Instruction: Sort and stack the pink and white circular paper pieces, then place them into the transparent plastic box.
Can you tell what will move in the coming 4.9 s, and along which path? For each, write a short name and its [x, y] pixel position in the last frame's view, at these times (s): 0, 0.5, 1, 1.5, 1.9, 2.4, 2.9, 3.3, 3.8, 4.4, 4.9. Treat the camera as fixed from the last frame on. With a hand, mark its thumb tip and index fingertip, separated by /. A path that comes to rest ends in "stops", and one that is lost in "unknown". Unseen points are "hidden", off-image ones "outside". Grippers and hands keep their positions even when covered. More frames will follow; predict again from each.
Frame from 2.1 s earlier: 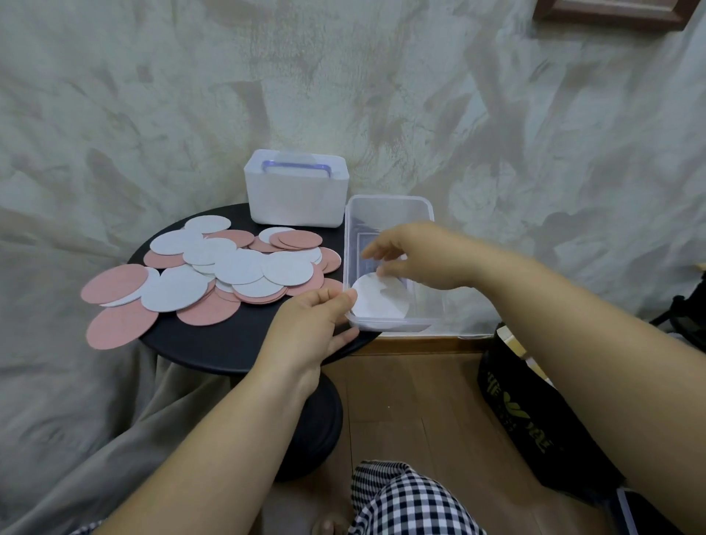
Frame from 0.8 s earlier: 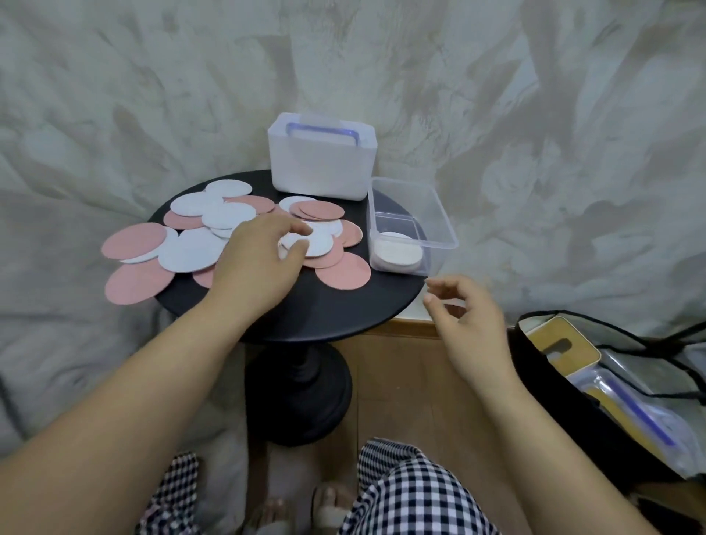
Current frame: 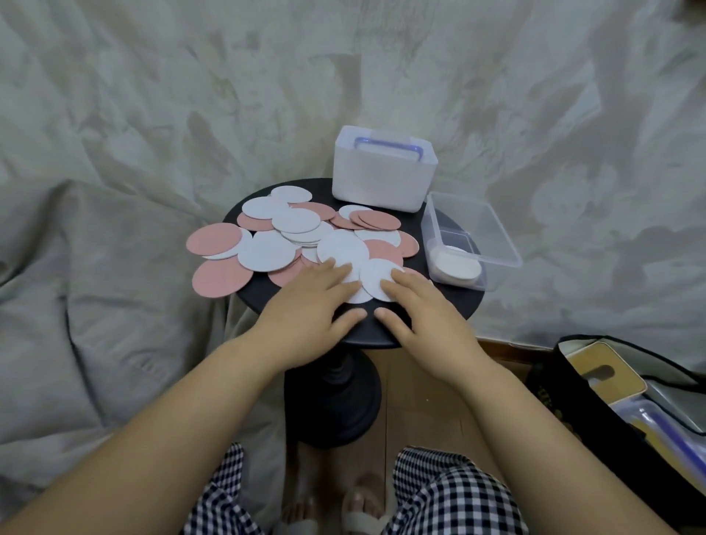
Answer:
white paper disc: [353, 287] [343, 318] [342, 327] [306, 315] [340, 304] hidden hidden hidden hidden hidden hidden
white paper disc: [382, 278] [391, 321] [370, 309] [316, 299] [347, 297] [380, 265] hidden hidden hidden hidden hidden
pink paper disc: [414, 276] [414, 276] [414, 276] [400, 296] [415, 311] [400, 288] [392, 300] [387, 301] [386, 301] [481, 219] [463, 247]
left hand: [367, 304]/[364, 266] [336, 327]/[345, 312] [343, 298]/[357, 288] [299, 295]/[304, 283] [332, 295]/[338, 288] [375, 281]/[381, 244] [384, 310]/[369, 250] [367, 302]/[375, 281] [354, 298]/[361, 281] [441, 224]/[437, 204] [463, 265]/[454, 223]
right hand: [376, 306]/[380, 269] [389, 350]/[387, 323] [390, 289]/[397, 289] [387, 341]/[401, 293] [428, 309]/[425, 296] [414, 281]/[423, 246] [408, 305]/[417, 262] [405, 302]/[408, 283] [412, 302]/[412, 275] [502, 210]/[497, 193] [465, 230]/[453, 227]

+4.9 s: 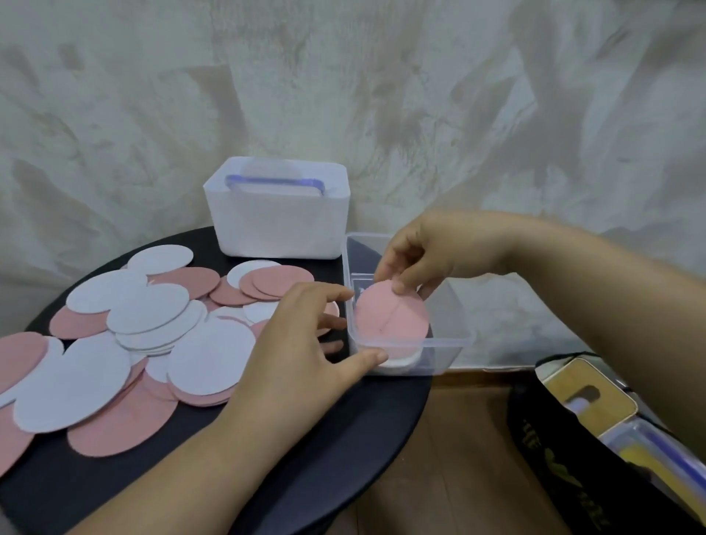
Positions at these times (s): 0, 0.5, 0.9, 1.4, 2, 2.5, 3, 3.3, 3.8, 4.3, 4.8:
pink paper disc: [392, 314] [391, 329] stops
pink paper disc: [13, 359] [13, 359] [13, 359] [13, 359] [13, 359] [13, 359] [27, 367] [68, 356] [159, 352] [160, 371] [149, 446]
pink paper disc: [11, 436] [11, 436] [11, 436] [11, 436] [11, 436] [11, 436] [11, 436] [11, 436] [11, 436] [11, 436] [172, 478]
white paper disc: hidden hidden hidden hidden hidden hidden hidden hidden [14, 493] outside outside
white paper disc: hidden hidden hidden hidden hidden [251, 346] [305, 356] stops
left hand: [390, 355]/[366, 293] [392, 359]/[368, 300] [393, 359]/[372, 305] [389, 351]/[368, 295] [21, 408]/[60, 373] [102, 445]/[93, 376] outside outside [88, 398]/[61, 336] [65, 466]/[120, 403] outside/[83, 493]
right hand: [392, 288]/[376, 285] [382, 308]/[368, 308] [386, 309]/[368, 314] [379, 297]/[360, 302] [167, 384]/[148, 373] [185, 445]/[168, 409] [42, 465]/[51, 390] [75, 460]/[77, 389] [128, 466]/[140, 367] outside/[74, 473] outside/[178, 518]

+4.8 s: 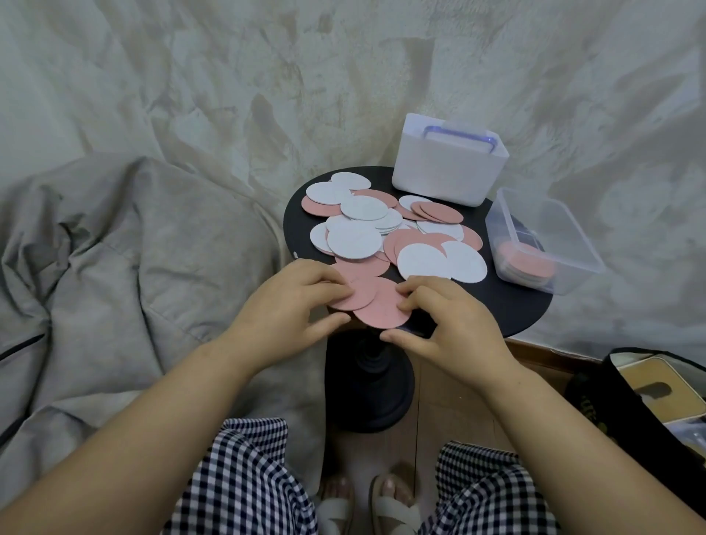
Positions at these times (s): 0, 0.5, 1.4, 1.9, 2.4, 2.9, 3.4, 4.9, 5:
pink paper disc: [353, 291] [392, 274] [369, 267] [419, 267] hidden hidden hidden hidden hidden
pink paper disc: [383, 303] [401, 273] [371, 267] [424, 265] hidden hidden hidden hidden hidden
white paper disc: [424, 264] [424, 264] [447, 300] [468, 271] [452, 281] [449, 284] [453, 285] [527, 253] [524, 256]
left hand: [349, 309]/[349, 291] [381, 263]/[396, 260] [366, 262]/[378, 258] [439, 272]/[455, 231] [439, 283]/[441, 231] [414, 281]/[425, 265] [421, 281]/[436, 260] [535, 265]/[530, 230] [538, 263]/[532, 231]
right hand: [382, 334]/[404, 314] [416, 280]/[425, 296] [455, 319]/[451, 311] [479, 256]/[483, 233] [459, 287]/[464, 245] [464, 293]/[471, 265] [469, 293]/[479, 262] [536, 239]/[522, 233] [534, 242]/[519, 238]

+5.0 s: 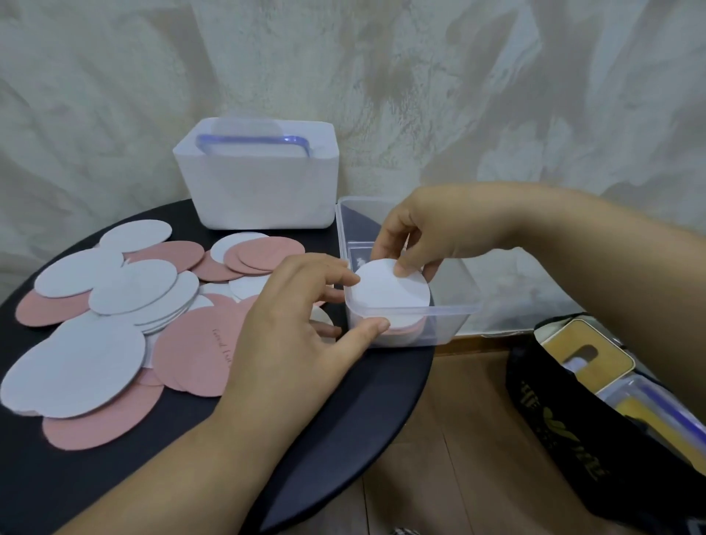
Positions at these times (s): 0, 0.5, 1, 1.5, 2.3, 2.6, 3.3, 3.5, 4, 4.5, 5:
white paper disc: [82, 370] [82, 370] [82, 370] [82, 370] [81, 531] [15, 534] outside outside outside hidden hidden
pink paper disc: [213, 350] [213, 350] [213, 350] [213, 350] [268, 457] [248, 451] [85, 515] [84, 517] [167, 468] hidden hidden
white paper disc: [276, 355] [276, 355] [276, 355] [276, 355] [276, 355] [276, 355] [268, 401] [243, 486] [184, 530] [245, 459] [197, 482]
left hand: [387, 323]/[365, 275] [390, 323]/[365, 279] [384, 321]/[359, 275] [143, 348]/[128, 308] outside/[155, 495] outside/[34, 442] [14, 506]/[24, 486] [12, 509]/[23, 489] outside/[133, 485] [217, 451]/[239, 395] [176, 457]/[156, 434]
right hand: [393, 271]/[373, 269] [392, 278]/[374, 275] [382, 273]/[365, 274] [218, 355]/[199, 312] outside/[257, 463] [263, 437]/[253, 437] [253, 485]/[276, 393] outside/[263, 476] [247, 440]/[228, 406] [278, 422]/[257, 383] [279, 426]/[246, 405]

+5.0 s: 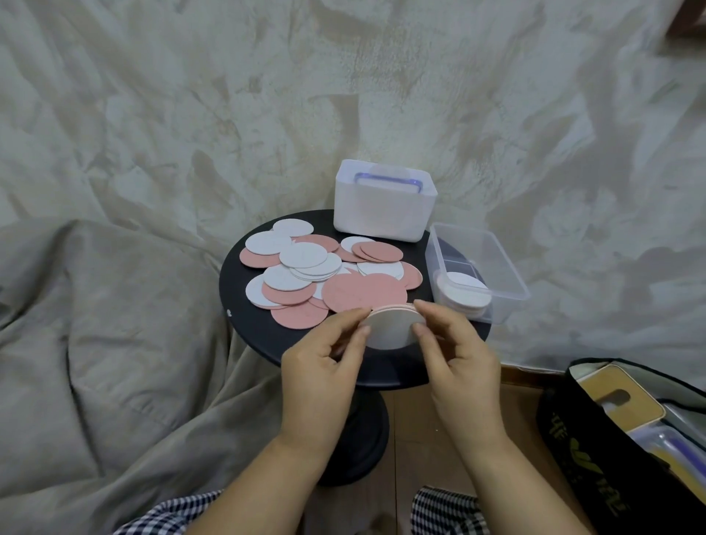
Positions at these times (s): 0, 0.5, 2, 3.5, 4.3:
white paper disc: [393, 329] [394, 330] [474, 277] [466, 286] [466, 286]
white paper disc: [288, 278] [288, 278] [288, 278] [288, 278] [309, 299]
pink paper disc: [350, 293] [350, 293] [350, 293] hidden [379, 323]
left hand: [365, 330]/[374, 307] [365, 328]/[364, 307] [459, 293]/[457, 284] [419, 269]/[426, 265] [321, 315]/[316, 299]
right hand: [414, 327]/[415, 302] [416, 330]/[418, 300] [480, 261]/[471, 258] [441, 251]/[434, 237] [370, 355]/[365, 322]

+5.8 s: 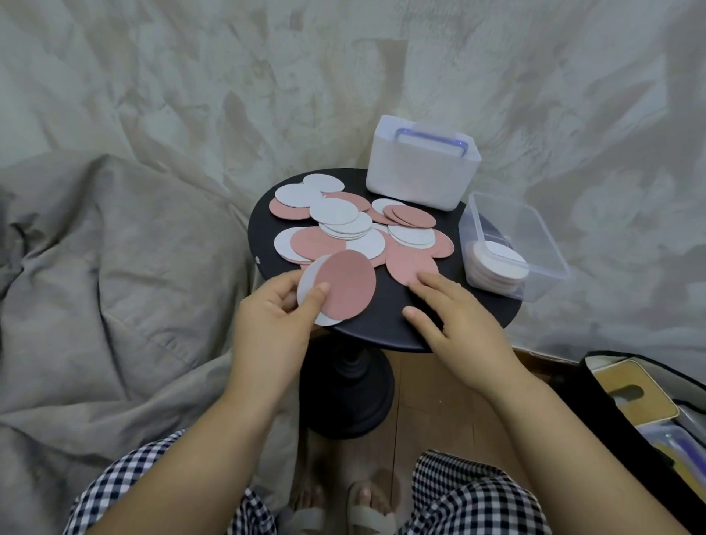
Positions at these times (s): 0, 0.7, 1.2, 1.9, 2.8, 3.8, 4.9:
white paper disc: [312, 291] [341, 293] [397, 272] hidden hidden hidden hidden
pink paper disc: [344, 285] [376, 291] [420, 272] hidden hidden hidden hidden
pink paper disc: [413, 268] [429, 310] [438, 290] [437, 295] [437, 290] [551, 230] [503, 256]
left hand: [326, 280]/[331, 266] [357, 289]/[364, 273] [413, 279]/[420, 254] [418, 298]/[434, 246] [404, 287]/[411, 273] [500, 264]/[494, 232] [497, 266]/[501, 243]
right hand: [405, 304]/[407, 272] [447, 306]/[445, 302] [451, 275]/[459, 250] [440, 295]/[449, 252] [457, 292]/[464, 261] [569, 223]/[564, 206] [507, 242]/[493, 237]

